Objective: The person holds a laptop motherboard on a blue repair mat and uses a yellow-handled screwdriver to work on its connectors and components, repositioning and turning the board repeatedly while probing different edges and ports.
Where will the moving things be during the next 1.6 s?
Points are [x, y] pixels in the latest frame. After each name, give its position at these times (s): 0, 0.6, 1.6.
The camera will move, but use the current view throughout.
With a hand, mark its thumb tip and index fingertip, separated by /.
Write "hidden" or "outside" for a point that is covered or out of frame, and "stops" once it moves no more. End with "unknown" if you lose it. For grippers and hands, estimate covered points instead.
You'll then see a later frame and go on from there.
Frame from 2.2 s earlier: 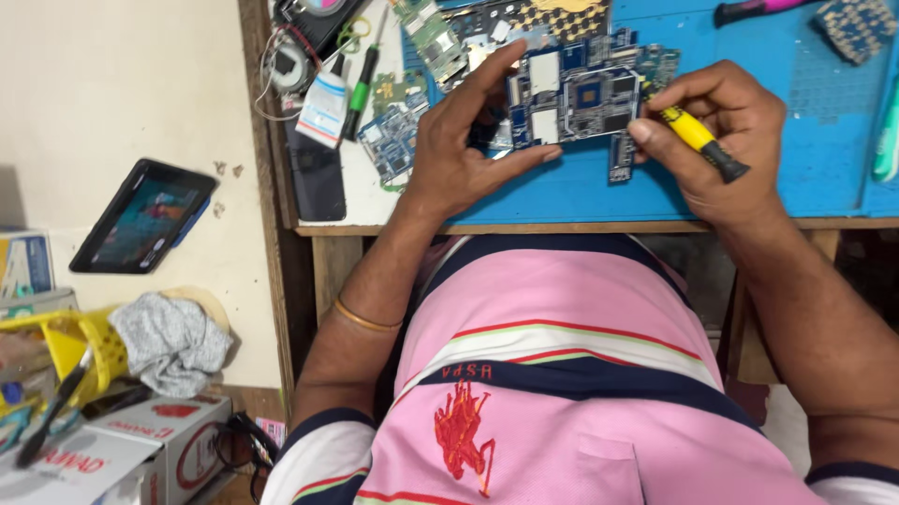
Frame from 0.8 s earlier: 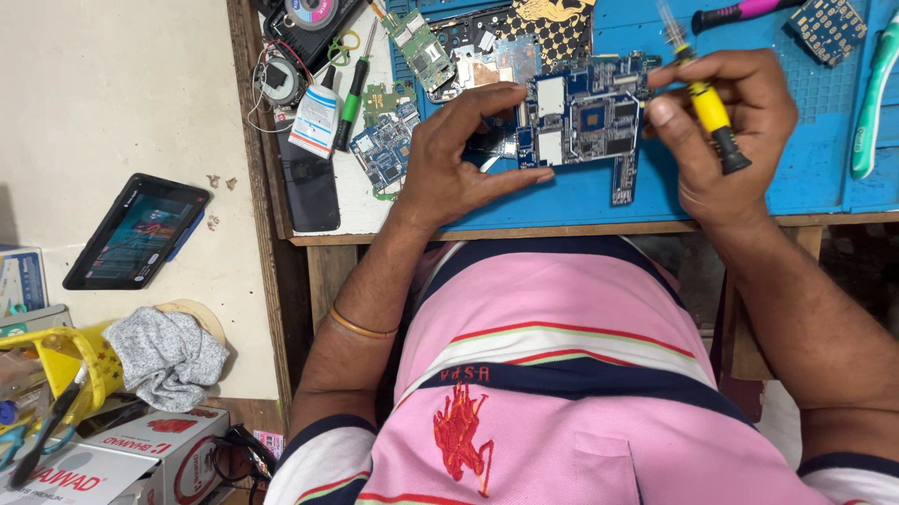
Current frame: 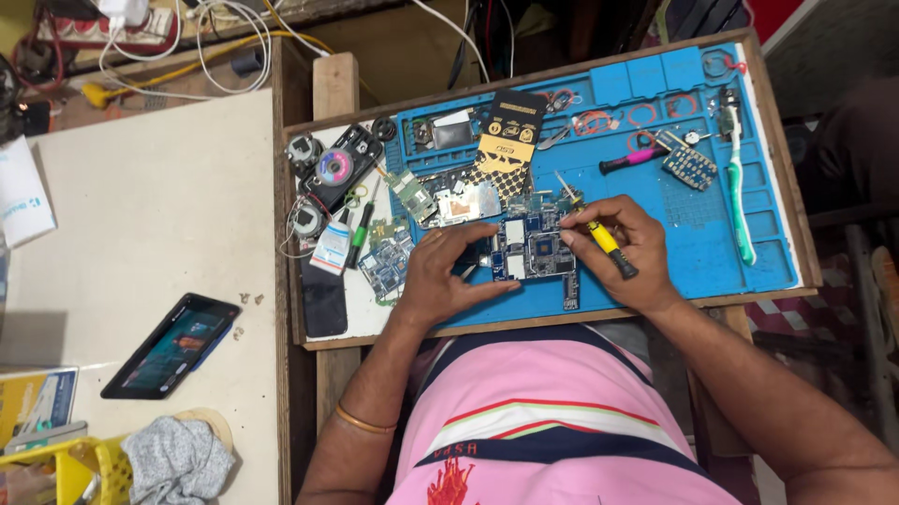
large blue motherboard: [538, 247] [522, 221] [522, 220]
left hand: [514, 290]/[493, 231] [506, 268]/[473, 208] [509, 268]/[472, 209]
right hand: [571, 238]/[582, 219] [584, 228]/[593, 207] [560, 254]/[557, 232]

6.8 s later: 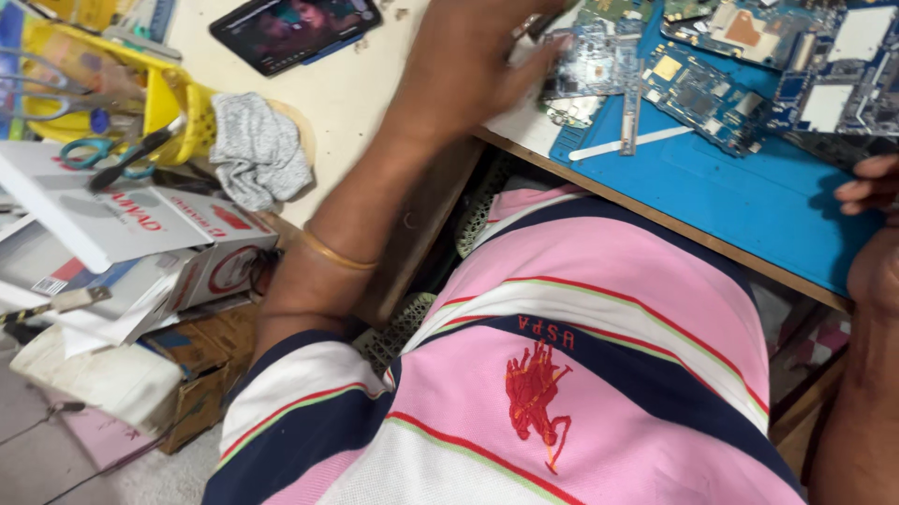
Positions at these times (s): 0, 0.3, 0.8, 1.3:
large blue motherboard: [864, 73] [872, 70] [834, 55] [834, 58]
yellow and black screwdriver: hidden outside [896, 200] [885, 194]
left hand: [588, 65]/[588, 10] [752, 160]/outside [770, 133]/outside [766, 134]/outside
right hand: outside/[870, 168] outside/[893, 180] [847, 177]/[847, 171] [801, 186]/[871, 158]

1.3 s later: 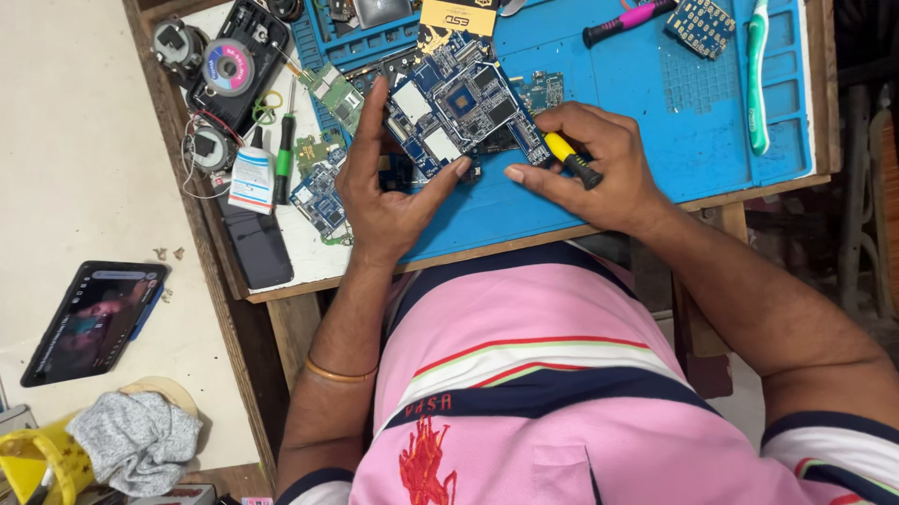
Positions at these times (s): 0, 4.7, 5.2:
large blue motherboard: [454, 105] [526, 42] [497, 69]
yellow and black screwdriver: [559, 147] [643, 107] [605, 111]
left hand: [465, 164]/[379, 82] [101, 271]/outside [476, 159]/[408, 48]
right hand: [514, 176]/[534, 133] [601, 76]/[581, 97] [570, 101]/[562, 119]

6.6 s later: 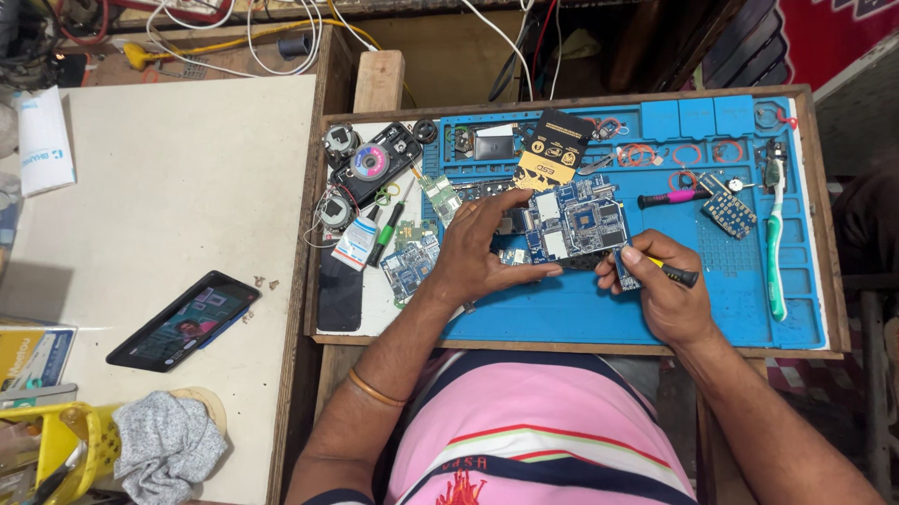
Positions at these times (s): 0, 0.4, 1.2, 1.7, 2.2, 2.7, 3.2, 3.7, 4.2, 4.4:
yellow and black screwdriver: [656, 262] [655, 265] [645, 264] [632, 259] [633, 260] [673, 270] [643, 293] [637, 291] [639, 279] [650, 278]
right hand: [628, 251]/[615, 263] [628, 253]/[616, 265] [618, 255]/[607, 261] [598, 271]/[607, 234] [596, 272]/[609, 237] [647, 260]/[650, 238] [617, 279]/[616, 262] [610, 284]/[609, 266] [613, 278]/[611, 258] [623, 273]/[619, 263]

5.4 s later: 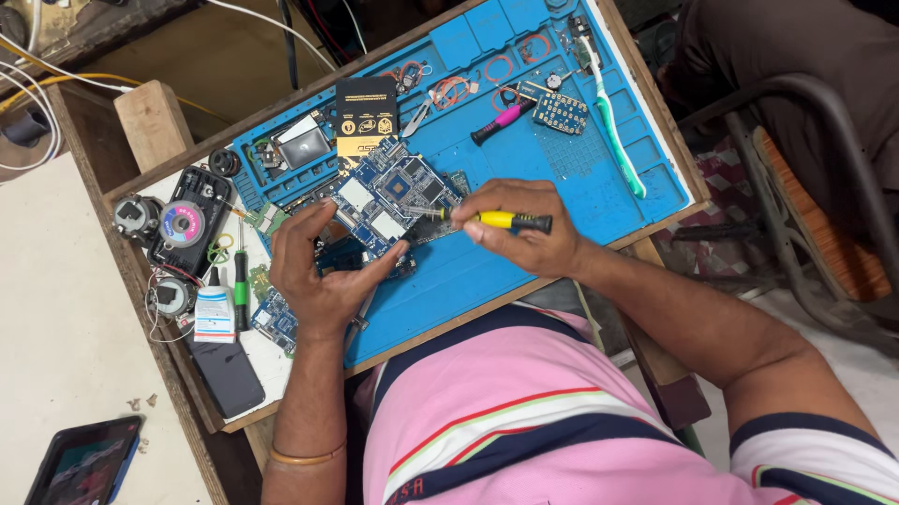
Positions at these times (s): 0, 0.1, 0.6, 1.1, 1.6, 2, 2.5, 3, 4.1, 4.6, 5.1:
large blue motherboard: [391, 191] [389, 191] [388, 190] [392, 186] [395, 185] [406, 183] [426, 216] [440, 235] [426, 211] [429, 216] [424, 210]
yellow and black screwdriver: [494, 219] [493, 216] [509, 217] [520, 168] [505, 192] [521, 172] [528, 158] [524, 159] [523, 201] [492, 228] [488, 227]
left hand: [404, 246]/[332, 209] [404, 246]/[334, 210] [400, 245]/[330, 206] [404, 245]/[330, 205] [415, 248]/[333, 209] [423, 262]/[332, 202] [434, 274]/[357, 186] [445, 315]/[390, 195] [440, 274]/[373, 181] [444, 280]/[380, 186] [437, 276]/[372, 179]
right hand: [473, 232]/[461, 219] [475, 229]/[462, 219] [480, 227]/[469, 222] [493, 182]/[485, 171] [478, 206]/[477, 187] [493, 181]/[493, 172] [501, 167]/[502, 163] [496, 167]/[497, 164] [501, 204]/[497, 171] [469, 226]/[460, 209] [469, 230]/[458, 212]

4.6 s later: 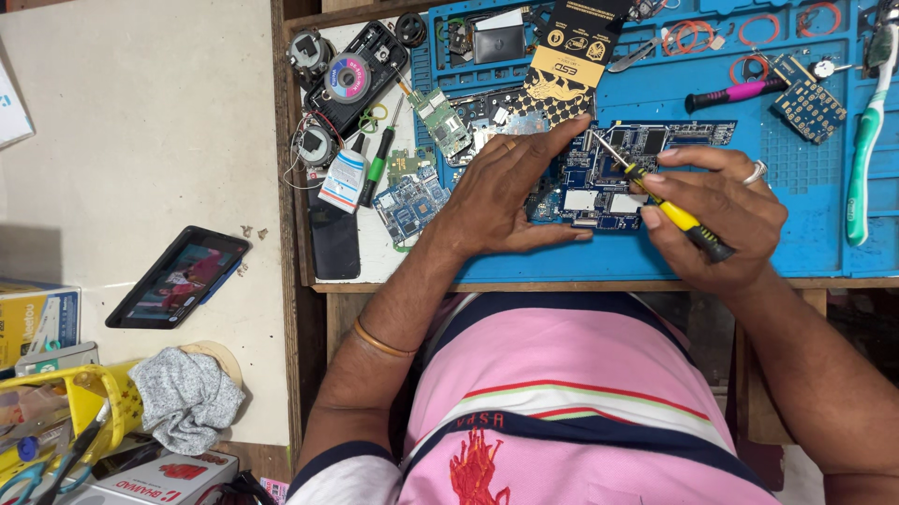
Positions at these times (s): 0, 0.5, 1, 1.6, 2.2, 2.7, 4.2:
large blue motherboard: [611, 174] [609, 166] [608, 158] [596, 141] [591, 135] [594, 139] [575, 177]
yellow and black screwdriver: [676, 215] [671, 212] [685, 218] [673, 227] [708, 198] [708, 193] [724, 190]
left hand: [585, 246]/[578, 120] [583, 239]/[574, 110] [583, 232]/[567, 103] [585, 220]/[550, 90] [585, 211]/[544, 98] [585, 218]/[546, 96] [536, 245]/[555, 110]
right hand: [646, 203]/[651, 180] [644, 207]/[647, 183] [659, 208]/[656, 188] [645, 219]/[642, 201] [678, 192]/[672, 188] [681, 188]/[670, 189] [683, 185]/[698, 171]

